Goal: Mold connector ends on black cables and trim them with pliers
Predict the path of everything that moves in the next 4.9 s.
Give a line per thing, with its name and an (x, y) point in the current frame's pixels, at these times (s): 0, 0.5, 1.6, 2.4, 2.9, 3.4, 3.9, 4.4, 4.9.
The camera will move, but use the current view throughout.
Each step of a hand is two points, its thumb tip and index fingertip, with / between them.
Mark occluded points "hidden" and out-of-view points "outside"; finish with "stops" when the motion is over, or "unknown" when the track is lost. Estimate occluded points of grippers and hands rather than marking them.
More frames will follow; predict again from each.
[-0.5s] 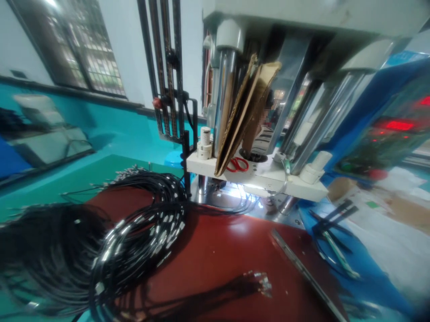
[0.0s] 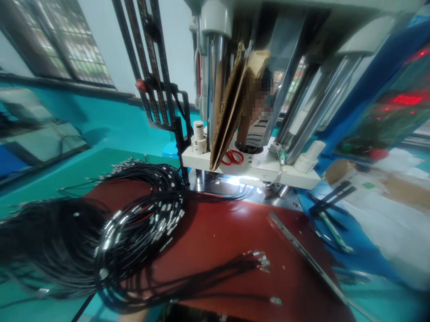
bunch of black cables with metal connectors: (209, 275) (201, 278) (220, 269) (163, 236) (153, 241) (181, 231) (211, 259) (218, 264) (220, 266)
right hand: (329, 228)/(316, 207) (317, 267)/(310, 244) unknown

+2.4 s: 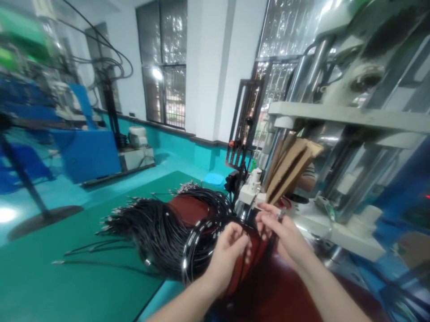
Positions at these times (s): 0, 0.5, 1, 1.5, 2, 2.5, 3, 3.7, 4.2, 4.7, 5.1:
bunch of black cables with metal connectors: (243, 246) (238, 247) (251, 249) (267, 291) (269, 303) (271, 306) (276, 317) (270, 316) (261, 319) outside outside
left hand: (248, 236)/(242, 238) (238, 235)/(231, 239) (267, 247)/(262, 239) (300, 272)/(292, 272) (310, 288)/(301, 288) (313, 296)/(305, 294) outside/(317, 319) (321, 305)/(319, 306) (315, 303)/(312, 308) outside outside
right hand: (262, 213)/(258, 206) (256, 204)/(256, 205) (268, 209)/(268, 203) (306, 231)/(295, 226) (315, 251)/(300, 241) (326, 264)/(309, 251) (323, 266)/(306, 261) (310, 270)/(294, 264) outside outside outside

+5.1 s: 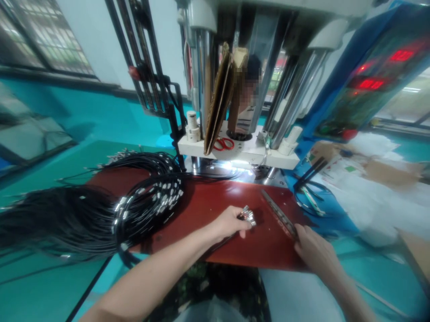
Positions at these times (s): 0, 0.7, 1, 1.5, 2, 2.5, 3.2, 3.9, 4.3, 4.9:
bunch of black cables with metal connectors: (216, 243) (213, 253) (212, 254) (212, 252) (212, 251) (213, 251) (217, 247) stops
metal connector holder bar: (285, 222) (255, 215) (254, 215) (255, 215) (252, 215) (250, 215) (251, 214) (246, 214) (252, 216) (247, 216)
left hand: (252, 225)/(250, 227) (256, 236)/(255, 241) (254, 237)/(253, 243) (254, 229)/(251, 233) (254, 228)/(251, 231) (252, 226)/(249, 229) (253, 226)/(248, 225) (249, 227)/(245, 225) (247, 215)/(243, 217) (248, 217)/(242, 220)
right hand: (300, 239)/(295, 231) (263, 224)/(255, 216) (262, 225)/(255, 218) (262, 225)/(256, 218) (261, 226)/(255, 219) (256, 228)/(253, 219) (259, 228)/(254, 220) (253, 229)/(250, 219) (259, 226)/(255, 219) (254, 232)/(253, 220)

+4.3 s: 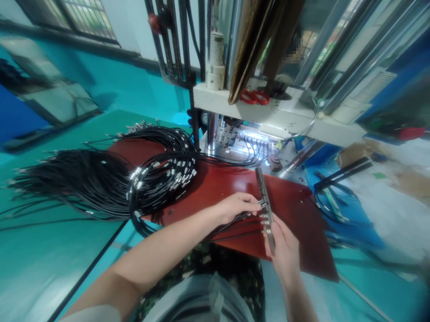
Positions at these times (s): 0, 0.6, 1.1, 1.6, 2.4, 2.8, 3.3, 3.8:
left hand: (263, 208)/(257, 209) (262, 210)/(255, 211) (259, 200)/(253, 203) (259, 200)/(250, 203) (251, 190)/(245, 201) (254, 194)/(248, 200) (251, 196)/(244, 200) (238, 190)/(234, 194)

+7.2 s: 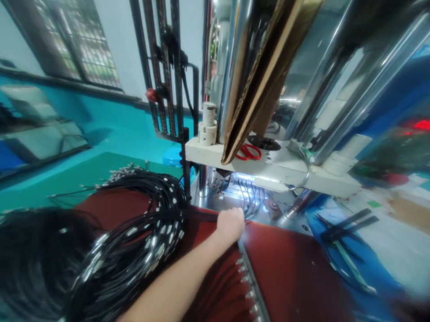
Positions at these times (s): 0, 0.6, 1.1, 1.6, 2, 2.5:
bunch of black cables with metal connectors: (232, 217) (231, 218) (233, 216) (257, 259) (274, 303) outside
metal connector holder bar: (246, 183) hidden hidden (251, 198) (270, 223) (306, 253)
left hand: (245, 221)/(239, 216) (241, 218)/(240, 218) (241, 217)/(243, 215) (278, 242)/(285, 254) (298, 296)/(298, 316) outside

